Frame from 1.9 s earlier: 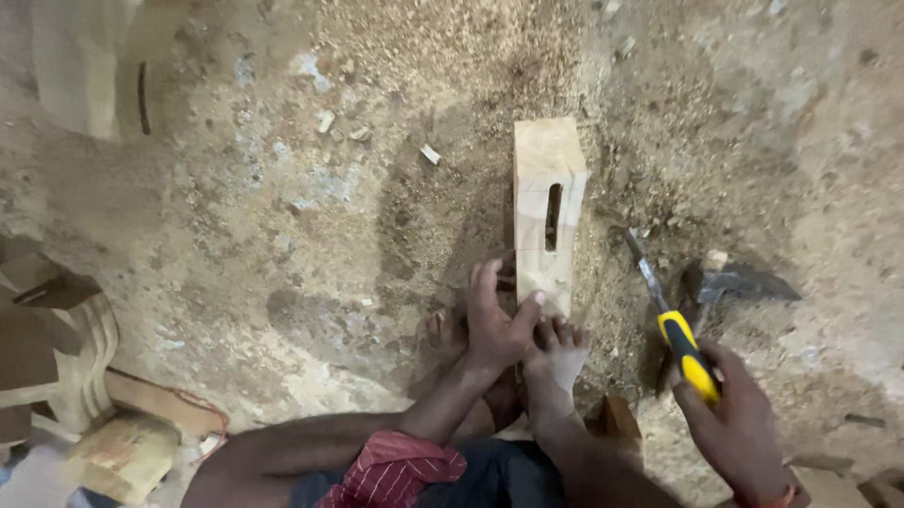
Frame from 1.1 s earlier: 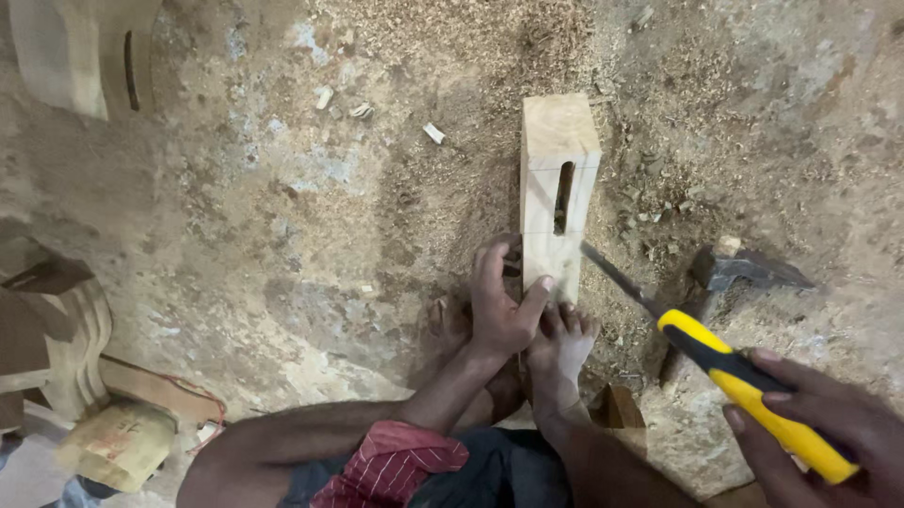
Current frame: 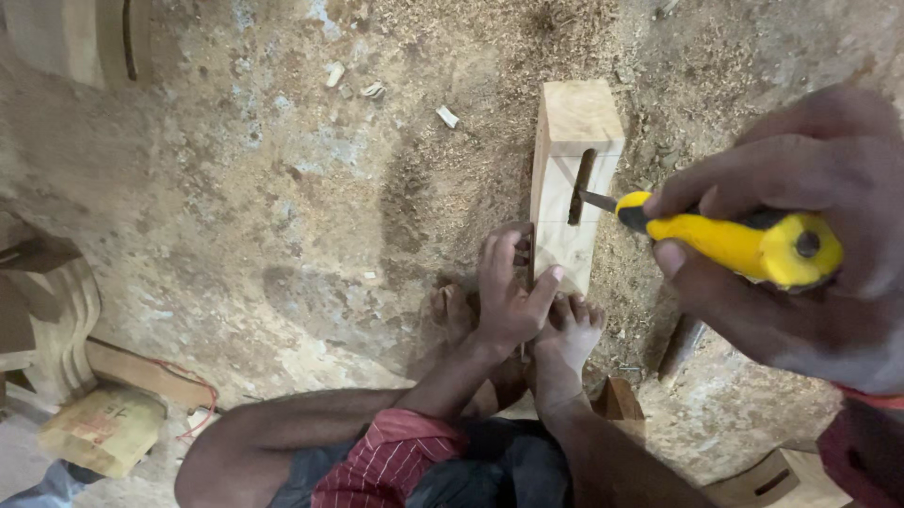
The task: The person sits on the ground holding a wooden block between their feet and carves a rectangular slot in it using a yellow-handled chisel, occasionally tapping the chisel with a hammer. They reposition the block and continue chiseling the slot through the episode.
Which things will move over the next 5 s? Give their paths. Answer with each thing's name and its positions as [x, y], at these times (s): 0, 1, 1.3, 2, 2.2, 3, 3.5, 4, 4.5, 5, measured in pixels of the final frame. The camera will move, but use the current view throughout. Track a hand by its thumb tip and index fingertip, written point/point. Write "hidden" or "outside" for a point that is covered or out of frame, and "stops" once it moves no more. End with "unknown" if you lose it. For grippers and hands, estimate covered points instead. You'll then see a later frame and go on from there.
yellow and black handled chisel: [685, 230] [647, 237] [630, 101] [669, 221] [634, 99] [707, 133] [695, 220] [649, 119] [609, 87] [604, 84]
pale wooden block with slot: [573, 190] [548, 192] [550, 206] [538, 210] [551, 213] [566, 205] [572, 205] [573, 215] stops
left hand: [555, 269]/[528, 232] [564, 264]/[529, 223] [572, 275]/[541, 218] [568, 275]/[558, 230] [566, 269]/[536, 227] [566, 266]/[533, 218] [562, 267]/[534, 217] [567, 270]/[547, 222] [565, 267]/[547, 221] [569, 273]/[556, 219]
right hand: [666, 253]/[684, 214] [646, 211]/[679, 182] outside/[674, 10] [738, 189]/[787, 174] outside/[675, 10] [871, 14]/[824, 55] [803, 189]/[836, 173] outside outside [567, 2]/outside

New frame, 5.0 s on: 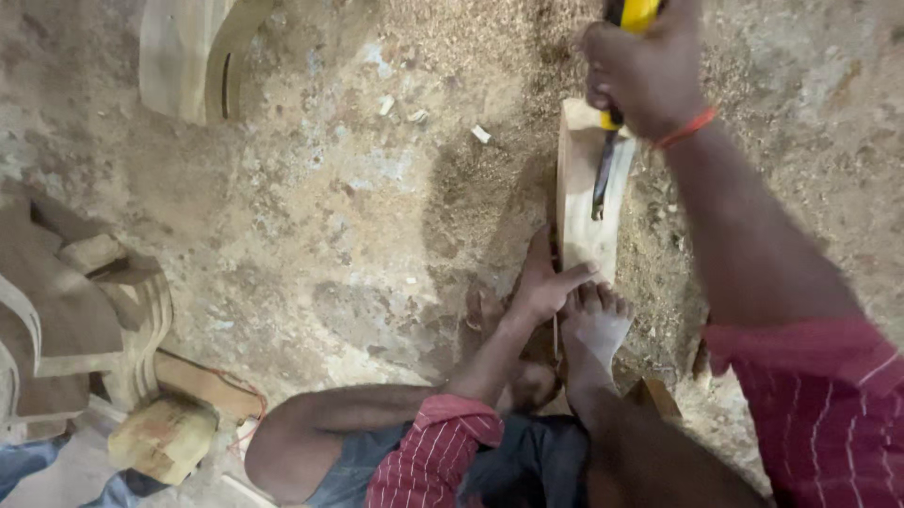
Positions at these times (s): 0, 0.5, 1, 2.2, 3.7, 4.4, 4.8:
yellow and black handled chisel: [616, 99] [627, 94] [746, 145] [772, 140] [654, 105] [521, 99] [554, 99]
hammer with wooden handle: [703, 353] [703, 353] [703, 353] [703, 353] [756, 290] [740, 290] [741, 290]
pale wooden block with slot: [592, 196] [589, 189] [595, 192] [603, 210] stops
left hand: [597, 268]/[582, 222] [595, 264]/[565, 227] [593, 267]/[571, 224] [585, 243]/[550, 199] [702, 97]/[697, 100] [509, 37]/[534, 84] [594, 67]/[601, 104]
right hand: [582, 38]/[606, 20] [592, 22]/[614, 27] [729, 102]/[774, 91] [762, 111]/[818, 78] [734, 295]/[733, 285] [717, 288]/[710, 300] [718, 290]/[711, 307]

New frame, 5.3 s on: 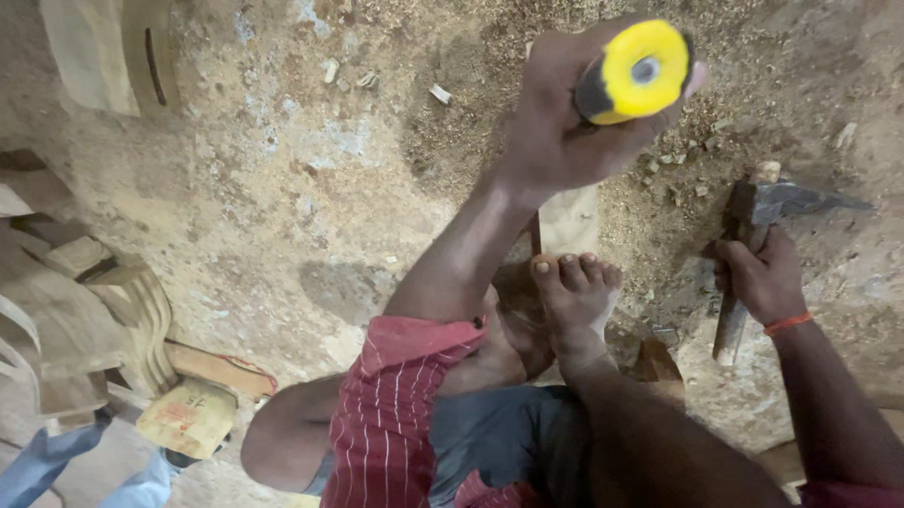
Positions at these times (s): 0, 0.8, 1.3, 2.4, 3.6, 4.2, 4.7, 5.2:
yellow and black handled chisel: [621, 85] [606, 23] [610, 22] [602, 15] [611, 179] [602, 46] [602, 28] [614, 118]
hammer with wooden handle: [754, 237] [773, 216] hidden hidden [772, 227] [773, 227] [771, 229] [759, 227]
left hand: [694, 86]/[679, 84] [675, 3]/[645, 49] [674, 2]/[656, 37] outside/[640, 28] [716, 148]/[674, 159] [686, 23]/[640, 70] [684, 11]/[663, 42] [682, 112]/[673, 102]
right hand: [725, 243]/[722, 253] [549, 269]/[566, 264] [549, 268]/[550, 263] [544, 268]/[546, 266] [545, 279]/[544, 271] [549, 269]/[548, 264] [552, 269]/[546, 264] [549, 281]/[550, 267]

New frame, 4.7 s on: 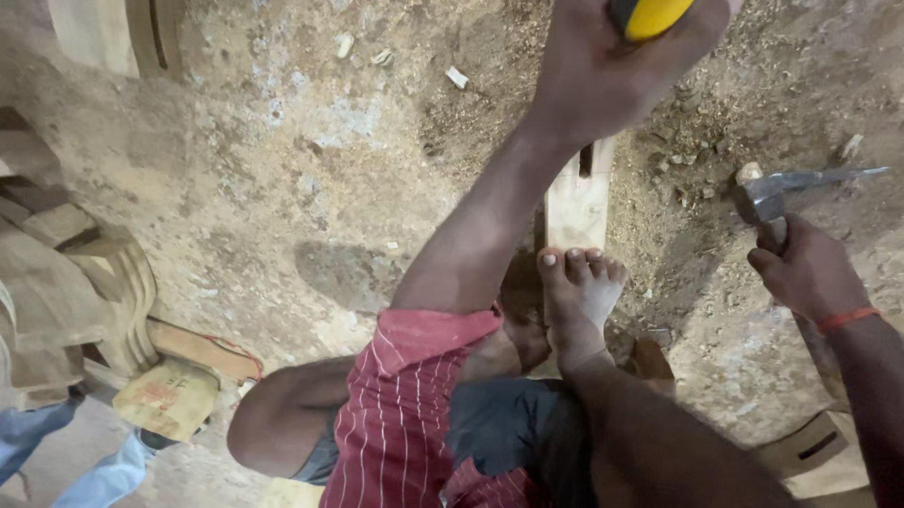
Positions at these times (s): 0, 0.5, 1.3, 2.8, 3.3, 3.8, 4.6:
yellow and black handled chisel: [647, 17] [652, 109] [613, 57] hidden hidden hidden [662, 50]
hammer with wooden handle: [775, 234] [764, 232] [747, 228] hidden hidden hidden hidden
left hand: [735, 4]/[707, 35] [724, 106]/[712, 97] [701, 65]/[670, 69] [714, 14]/[706, 29] unknown

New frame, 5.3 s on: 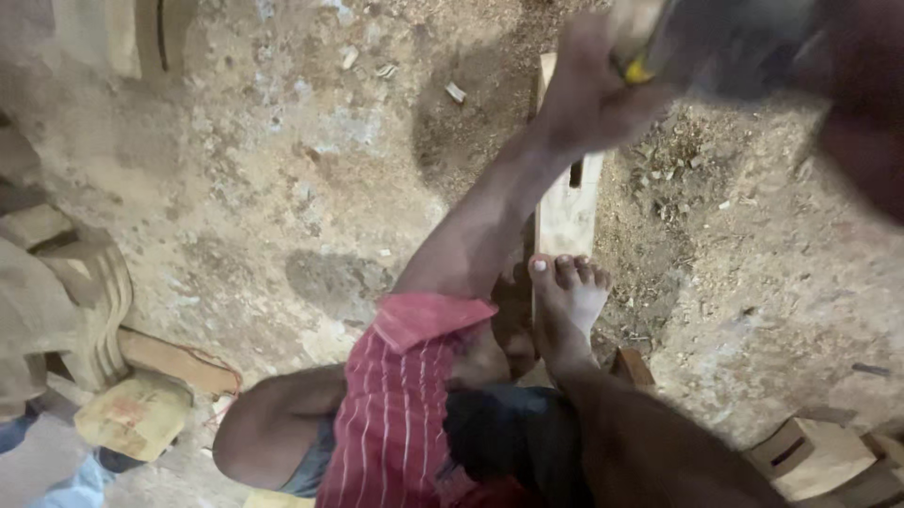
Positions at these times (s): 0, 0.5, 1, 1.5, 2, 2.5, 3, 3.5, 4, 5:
yellow and black handled chisel: [636, 68] [642, 116] [647, 88] [646, 112] [650, 74] [662, 82] [654, 81] [644, 71] [637, 33] [623, 19]
hammer with wooden handle: [749, 49] [843, 10] [843, 44] [834, 60] [840, 54] [828, 52] [814, 51] [796, 48] outside hidden
left hand: [699, 58]/[681, 55] [706, 121]/[699, 94] [705, 109]/[699, 92] [693, 139]/[696, 103] [692, 93]/[695, 84] [709, 106]/[698, 97] [695, 95]/[691, 86] [691, 74]/[686, 73] [673, 55]/[662, 60] [656, 48]/[639, 64]
right hand: [541, 273]/[543, 268] [538, 274]/[547, 267] [535, 269]/[552, 271] [538, 268]/[551, 278] [540, 265]/[554, 270] [545, 273]/[546, 268] [543, 275]/[544, 261] [539, 280]/[545, 255] [544, 266]/[546, 249] [552, 276]/[551, 265]

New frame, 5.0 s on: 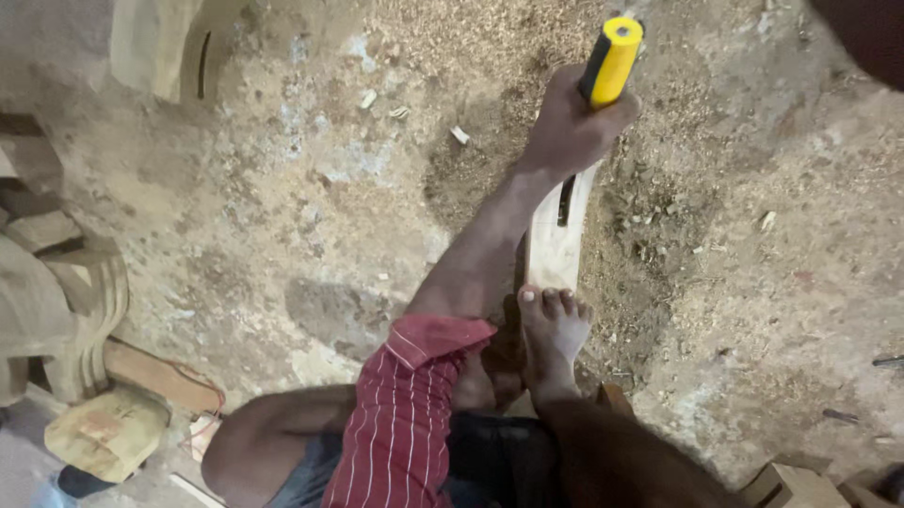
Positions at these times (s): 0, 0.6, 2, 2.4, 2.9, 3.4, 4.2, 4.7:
yellow and black handled chisel: [603, 85] [608, 91] [593, 132] [584, 111] [571, 119] [579, 105] [570, 107] [642, 129]
hammer with wooden handle: hidden [685, 152] [670, 165] [670, 165] [670, 165] [670, 165] [670, 165] hidden
pale wooden block with slot: [559, 219] [559, 219] [551, 211] [551, 215] [550, 211] [550, 205] [545, 210] [548, 202]
left hand: [632, 110]/[617, 123] [635, 105]/[612, 119] [547, 119]/[569, 112] [547, 119]/[571, 115] [548, 118]/[569, 115] [543, 117]/[564, 110] [546, 115]/[567, 113] [542, 121]/[569, 122]
right hand: [540, 309]/[539, 298] [685, 177]/[701, 173] [577, 59]/[592, 88] [578, 28]/[591, 40] [567, 6]/[583, 11] [555, 32]/[567, 36] [547, 18]/[559, 30] [647, 54]/[685, 43]

